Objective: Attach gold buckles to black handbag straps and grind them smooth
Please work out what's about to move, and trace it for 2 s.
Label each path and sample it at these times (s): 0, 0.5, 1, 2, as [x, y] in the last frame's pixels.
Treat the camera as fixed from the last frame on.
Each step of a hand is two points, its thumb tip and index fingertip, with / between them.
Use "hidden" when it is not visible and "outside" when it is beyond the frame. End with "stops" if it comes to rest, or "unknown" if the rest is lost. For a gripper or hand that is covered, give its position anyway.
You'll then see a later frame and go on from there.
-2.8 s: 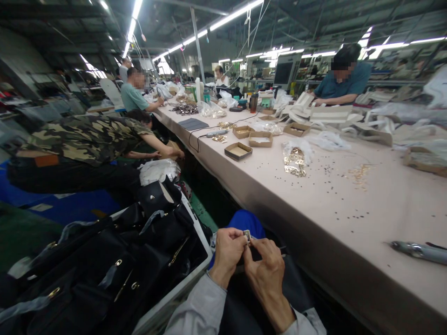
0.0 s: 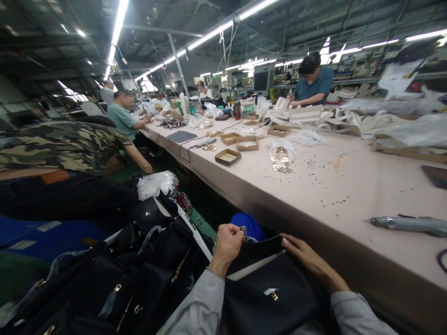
small gold buckle: [243, 234] [241, 238] [246, 243] [243, 246]
black handbag with strap: [268, 290] [255, 293] [267, 292] [265, 296]
left hand: [242, 235]/[242, 238] [242, 236]/[242, 242] [247, 241]/[245, 245] [244, 243]/[242, 248]
right hand: [281, 242]/[278, 237] [282, 297]/[278, 282] [250, 241]/[243, 240] [246, 241]/[239, 241]

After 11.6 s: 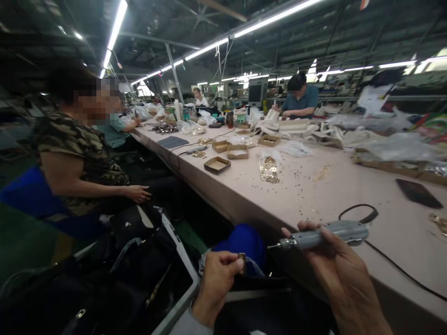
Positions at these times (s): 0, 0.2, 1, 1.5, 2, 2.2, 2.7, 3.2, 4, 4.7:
black handbag with strap: [257, 311] [262, 320] [255, 321] [256, 321] [256, 320] [256, 320] [257, 322] [258, 323] stops
gray corded rotary tool: [323, 236] [307, 242] [293, 245] [293, 246] [294, 247] [295, 248] [295, 249] [296, 250] [299, 252] [303, 262]
left hand: [248, 258]/[244, 261] [252, 265]/[250, 266] [249, 264]/[248, 264] [248, 264]/[248, 266] [247, 264]/[248, 269] [247, 264]/[247, 267] [246, 264]/[248, 268] stops
right hand: [321, 229]/[324, 228] [300, 236]/[303, 234] [287, 236]/[291, 235] [287, 238]/[290, 238] [289, 237]/[292, 237] [289, 237]/[292, 237] [290, 239]/[294, 238] [290, 239]/[294, 238] [289, 242]/[294, 240] [279, 255]/[289, 249]

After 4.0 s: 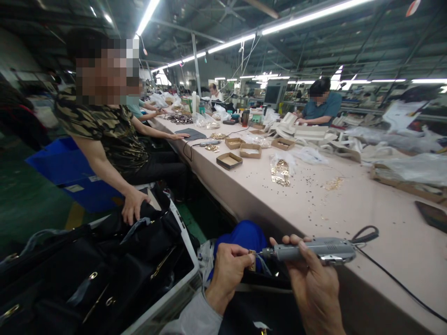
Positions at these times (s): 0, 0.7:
gray corded rotary tool: [309, 252] [316, 260]
right hand: [301, 240]/[305, 240] [293, 250]/[302, 247]

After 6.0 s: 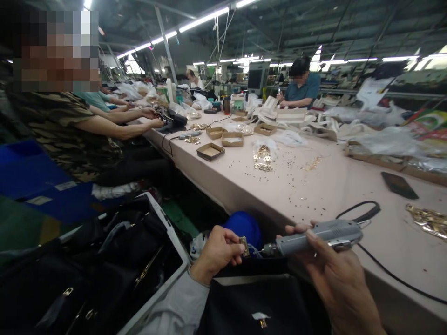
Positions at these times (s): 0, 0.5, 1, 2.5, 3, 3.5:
black handbag with strap: [257, 302] [253, 300] [253, 300] [252, 304] [252, 310] [255, 323]
gray corded rotary tool: [316, 239] [298, 237] [298, 240] [297, 245] [286, 247] [261, 280]
left hand: [247, 249]/[241, 248] [243, 248]/[239, 247] [243, 249]/[238, 247] [243, 252]/[241, 249] [249, 252]/[242, 255] [251, 255]/[236, 260]
right hand: [309, 230]/[313, 226] [288, 229]/[297, 223] [287, 232]/[297, 225] [275, 241]/[289, 232] [248, 258]/[263, 241] [232, 305]/[240, 290]

